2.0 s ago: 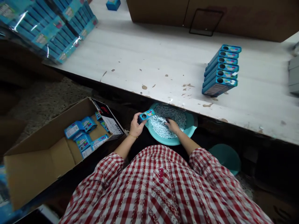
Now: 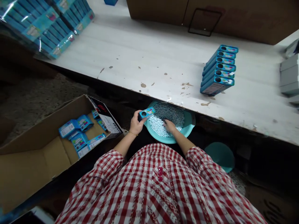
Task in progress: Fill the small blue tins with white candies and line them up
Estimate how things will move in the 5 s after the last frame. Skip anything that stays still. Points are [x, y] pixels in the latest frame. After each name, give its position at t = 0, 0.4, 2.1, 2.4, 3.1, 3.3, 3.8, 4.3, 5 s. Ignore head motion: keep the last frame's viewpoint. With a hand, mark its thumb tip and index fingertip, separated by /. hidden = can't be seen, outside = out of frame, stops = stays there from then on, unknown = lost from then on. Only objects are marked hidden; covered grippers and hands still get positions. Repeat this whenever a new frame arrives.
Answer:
metal scoop: [170, 118] [171, 117] hidden hidden [171, 122] [171, 119] [181, 120] [164, 118] [172, 117]
small blue tin: [146, 114] [152, 115] [212, 92] stops
small blue tin: [96, 140] [96, 140] [96, 140] [96, 138] [95, 129] [129, 127] [134, 149] [122, 155] [156, 117]
left hand: [146, 118]/[142, 112] [150, 119]/[149, 112] [195, 105]/[194, 88] [101, 112]/[99, 107] [96, 125]/[93, 113] [129, 123]/[129, 117] [132, 155]/[137, 139] [125, 158]/[130, 147] [157, 121]/[157, 114]

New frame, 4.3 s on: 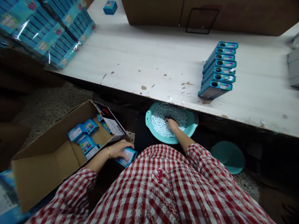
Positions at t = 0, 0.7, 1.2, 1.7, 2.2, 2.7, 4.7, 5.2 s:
metal scoop: [167, 119] [174, 117] [172, 118] [165, 121] [171, 116] [169, 119] [169, 121] [169, 118]
small blue tin: [127, 156] [157, 117] [160, 118] [150, 116] [155, 116] [159, 119] [153, 116] [149, 114]
left hand: [129, 160]/[134, 149] [159, 122]/[158, 115] [161, 122]/[161, 116] [149, 120]/[144, 113] [155, 120]/[153, 114] [159, 122]/[160, 116] [152, 120]/[148, 114] [149, 118]/[144, 113]
right hand: [167, 122]/[166, 118] [183, 122]/[179, 116] [183, 118]/[182, 119] [165, 124]/[165, 121] [180, 122]/[177, 116] [179, 119]/[178, 121] [172, 124]/[171, 124] [175, 124]/[173, 121]

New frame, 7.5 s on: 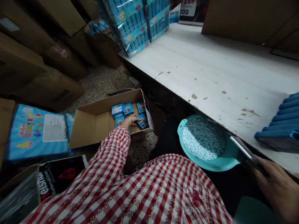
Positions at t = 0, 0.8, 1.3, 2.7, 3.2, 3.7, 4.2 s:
metal scoop: [245, 151] [223, 147] [204, 137] [201, 138] [212, 139] [215, 140] hidden
small blue tin: [142, 121] [169, 157] [175, 135] [188, 127] [191, 128] [193, 132] [186, 123]
left hand: [143, 116]/[139, 117] [167, 167]/[175, 151] [178, 139]/[177, 131] [189, 132]/[187, 125] [190, 132]/[190, 125] [192, 136]/[196, 130] [188, 128]/[185, 122]
right hand: [254, 167]/[255, 152] [231, 155]/[227, 154] [202, 139]/[201, 135] [202, 142]/[200, 138] [222, 149]/[218, 143] [232, 149]/[226, 147] unknown

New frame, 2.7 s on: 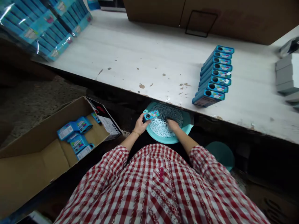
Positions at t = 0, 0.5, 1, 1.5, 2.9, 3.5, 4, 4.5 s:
metal scoop: [166, 119] [168, 118] [168, 119] hidden [169, 123] [167, 118] [166, 121] [176, 121]
small blue tin: [151, 116] [154, 115] [157, 118] [148, 113] [150, 116] [153, 115] [158, 117] [176, 115]
left hand: [151, 121]/[148, 114] [152, 120]/[151, 114] [155, 123]/[157, 116] [149, 118]/[145, 113] [149, 120]/[147, 113] [151, 120]/[149, 113] [156, 122]/[156, 116] [183, 122]/[184, 113]
right hand: [167, 123]/[166, 120] [176, 123]/[173, 119] [179, 121]/[177, 121] unknown

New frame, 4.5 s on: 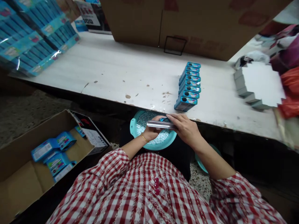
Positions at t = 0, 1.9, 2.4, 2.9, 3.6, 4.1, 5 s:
metal scoop: [160, 125] hidden [161, 130] [161, 128] [152, 128] [155, 123] [155, 129]
small blue tin: [162, 121] hidden [193, 103] [193, 103] hidden hidden hidden
small blue tin: [80, 131] [80, 131] [75, 127] [131, 154] [123, 135] [143, 124] [139, 124]
left hand: [166, 126]/[166, 118] [67, 140]/[59, 133] [80, 128]/[76, 123] [132, 161]/[133, 152] [125, 136]/[122, 131] [146, 128]/[144, 121] [141, 129]/[138, 122]

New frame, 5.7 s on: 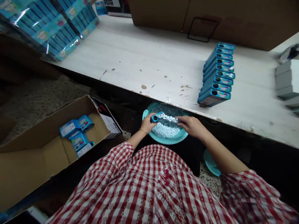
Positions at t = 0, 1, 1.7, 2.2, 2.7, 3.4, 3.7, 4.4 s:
metal scoop: [169, 118] hidden [167, 120] [168, 119] [161, 122] [167, 121] [166, 119] [168, 128]
small blue tin: [156, 118] [150, 114] [158, 118] [158, 118] [149, 115] [158, 118] [158, 119] [152, 118]
left hand: [157, 121]/[156, 115] [152, 119]/[148, 113] [159, 122]/[158, 116] [158, 122]/[157, 115] [151, 119]/[147, 113] [158, 123]/[159, 116] [158, 122]/[158, 115] [152, 123]/[151, 115]

